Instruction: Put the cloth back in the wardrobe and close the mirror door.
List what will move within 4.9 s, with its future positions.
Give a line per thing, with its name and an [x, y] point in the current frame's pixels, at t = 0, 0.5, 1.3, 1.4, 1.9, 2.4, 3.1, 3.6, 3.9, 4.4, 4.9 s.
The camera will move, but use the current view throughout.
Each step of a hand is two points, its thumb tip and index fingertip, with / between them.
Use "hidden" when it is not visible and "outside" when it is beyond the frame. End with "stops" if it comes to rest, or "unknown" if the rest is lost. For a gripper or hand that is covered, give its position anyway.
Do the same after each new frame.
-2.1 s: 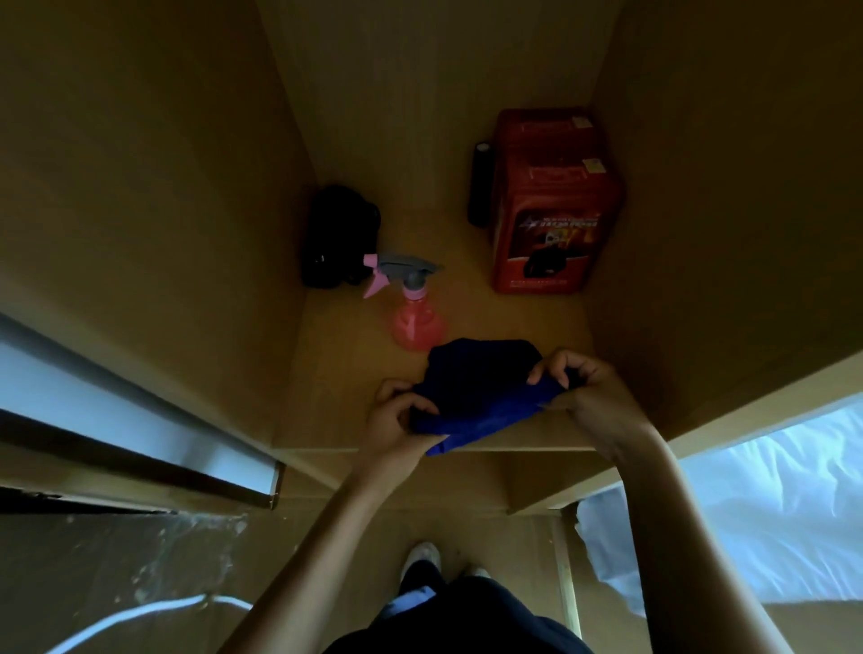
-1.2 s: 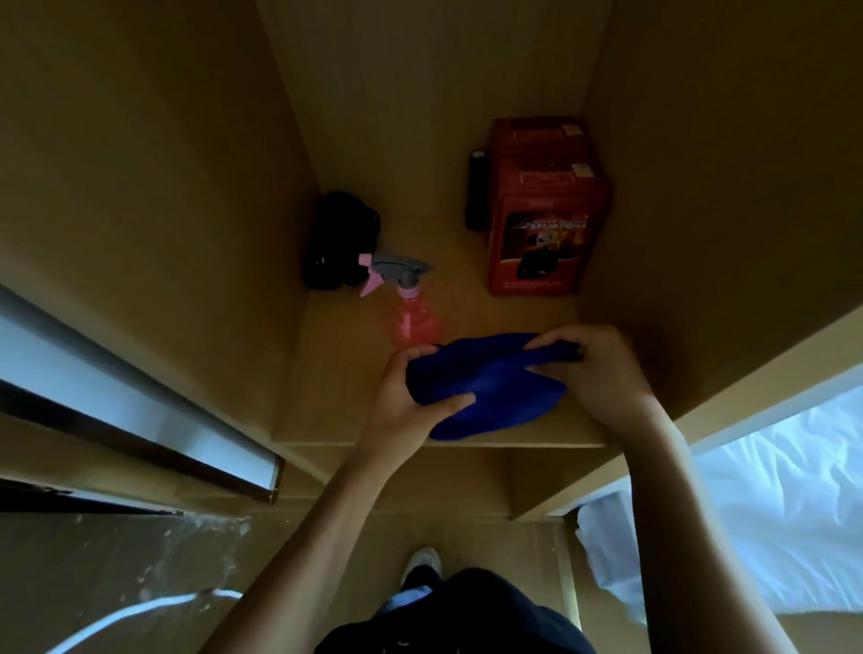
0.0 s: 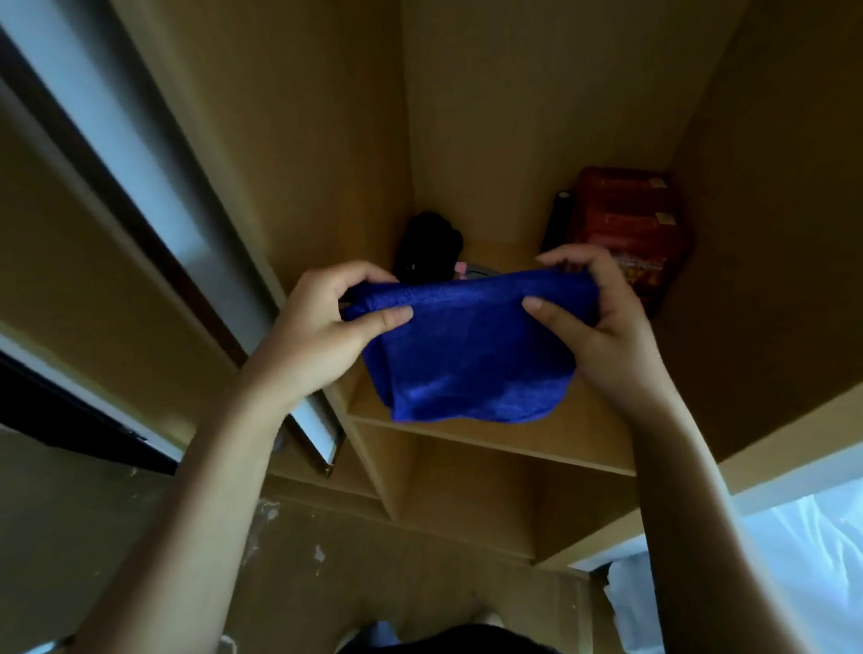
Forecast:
blue microfiber cloth: [465, 347] [139, 321] outside hidden hidden hidden outside outside outside [133, 226] [249, 370]
left hand: [410, 311]/[410, 293] [17, 240]/[10, 217] unknown
right hand: [528, 300]/[539, 262] [249, 256]/[214, 241] unknown

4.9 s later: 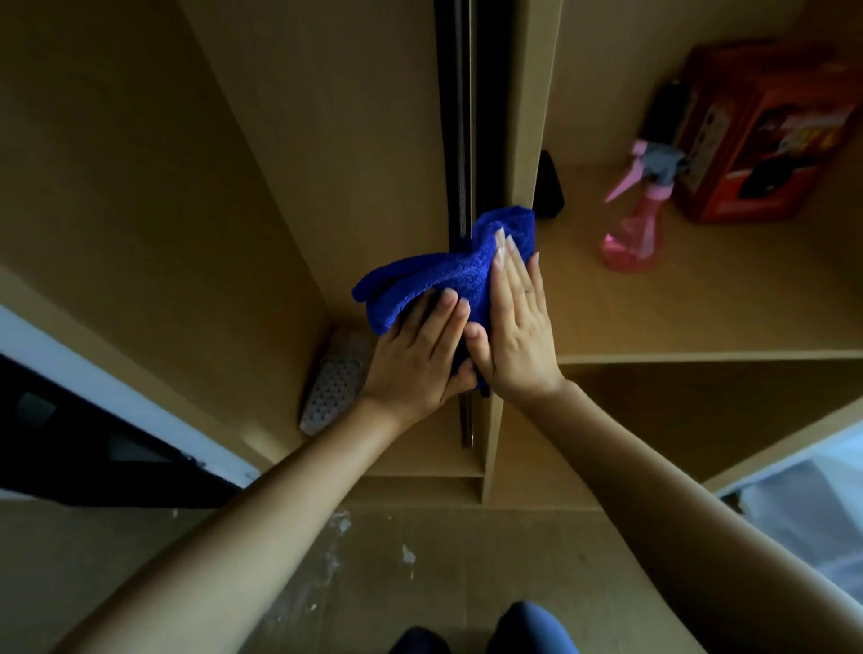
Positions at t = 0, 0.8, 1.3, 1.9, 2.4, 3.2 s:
blue microfiber cloth: [465, 283] [463, 416] [462, 289] hidden hidden hidden
left hand: [480, 351]/[462, 293] [474, 450]/[467, 425] [471, 348]/[454, 297] unknown
right hand: [473, 303]/[504, 230] [472, 427]/[489, 392] [471, 310]/[495, 252] unknown

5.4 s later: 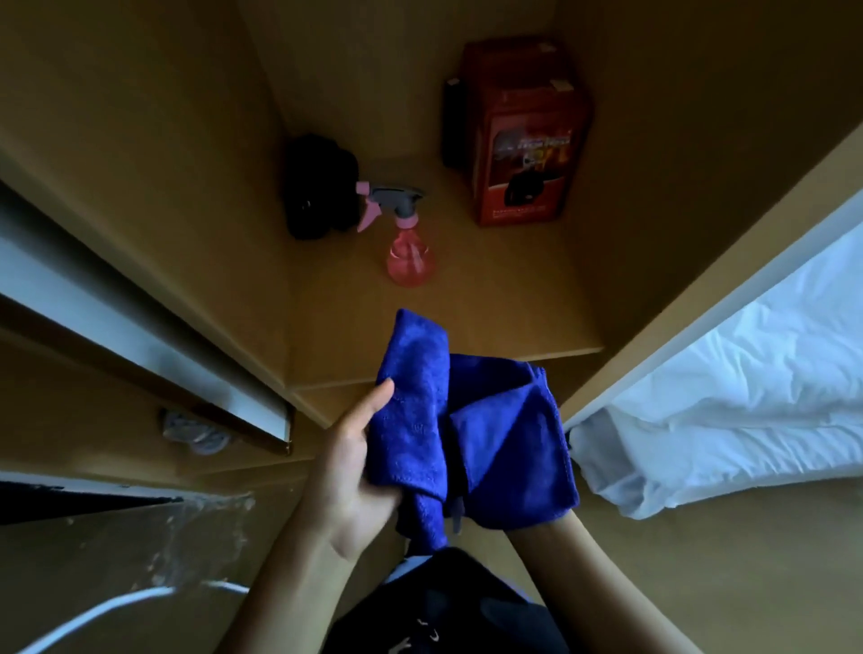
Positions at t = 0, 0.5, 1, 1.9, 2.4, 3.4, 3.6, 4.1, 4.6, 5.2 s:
blue microfiber cloth: hidden [430, 357] [443, 317] [444, 322] stops

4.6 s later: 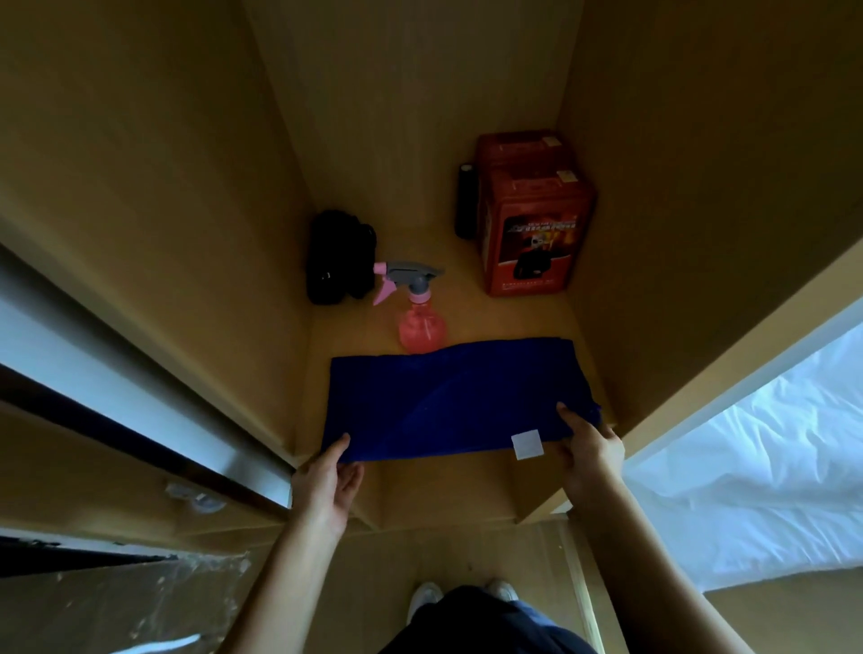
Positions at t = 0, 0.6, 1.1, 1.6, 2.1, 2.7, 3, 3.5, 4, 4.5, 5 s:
blue microfiber cloth: [456, 399] [455, 401] [401, 403] [390, 410] [382, 412] [399, 409] [398, 405] [421, 402] [426, 408] [458, 398] [528, 330]
left hand: [351, 438]/[347, 439] [344, 458]/[344, 449] [344, 459]/[342, 452] [338, 460]/[345, 456] [319, 455]/[329, 446] [359, 453]/[335, 421] [397, 404]/[387, 380] [419, 402]/[408, 373] [396, 369]/[382, 370] [429, 357]/[414, 356] [504, 299]/[491, 278]
right hand: [556, 403]/[572, 404] [564, 396]/[570, 385] [401, 414]/[388, 372] [360, 417]/[365, 381] [401, 410]/[393, 380] [460, 396]/[464, 368] [406, 397]/[407, 363] [431, 399]/[428, 363] [442, 358]/[451, 359] [499, 376]/[504, 360] [565, 298]/[582, 263]

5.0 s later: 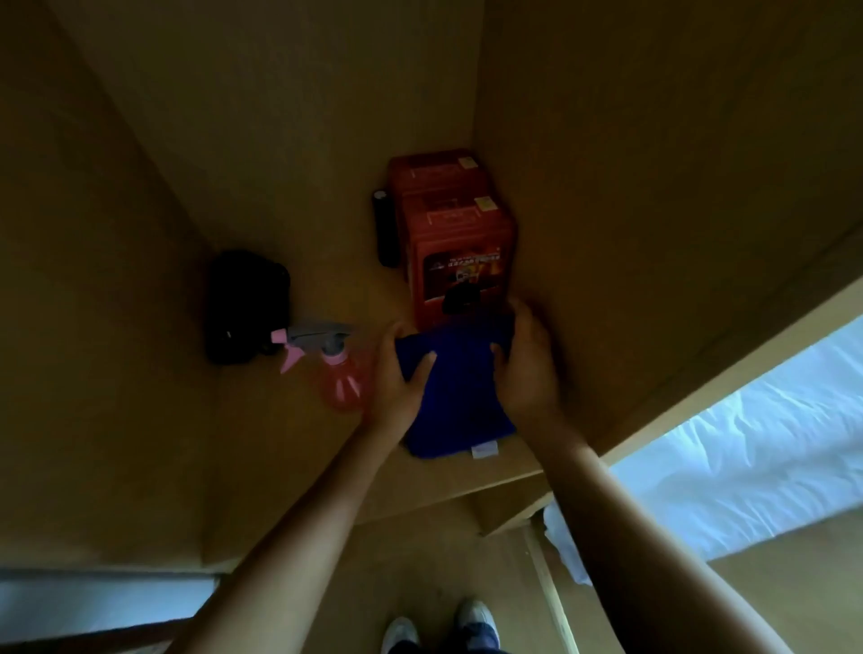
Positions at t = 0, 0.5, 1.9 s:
pink spray bottle: [341, 373] [341, 373] [356, 365]
left hand: [430, 349]/[415, 325] [453, 400]/[446, 375] [381, 393]/[365, 364]
right hand: [496, 340]/[510, 299] [468, 379]/[469, 342] [373, 370]/[370, 348]

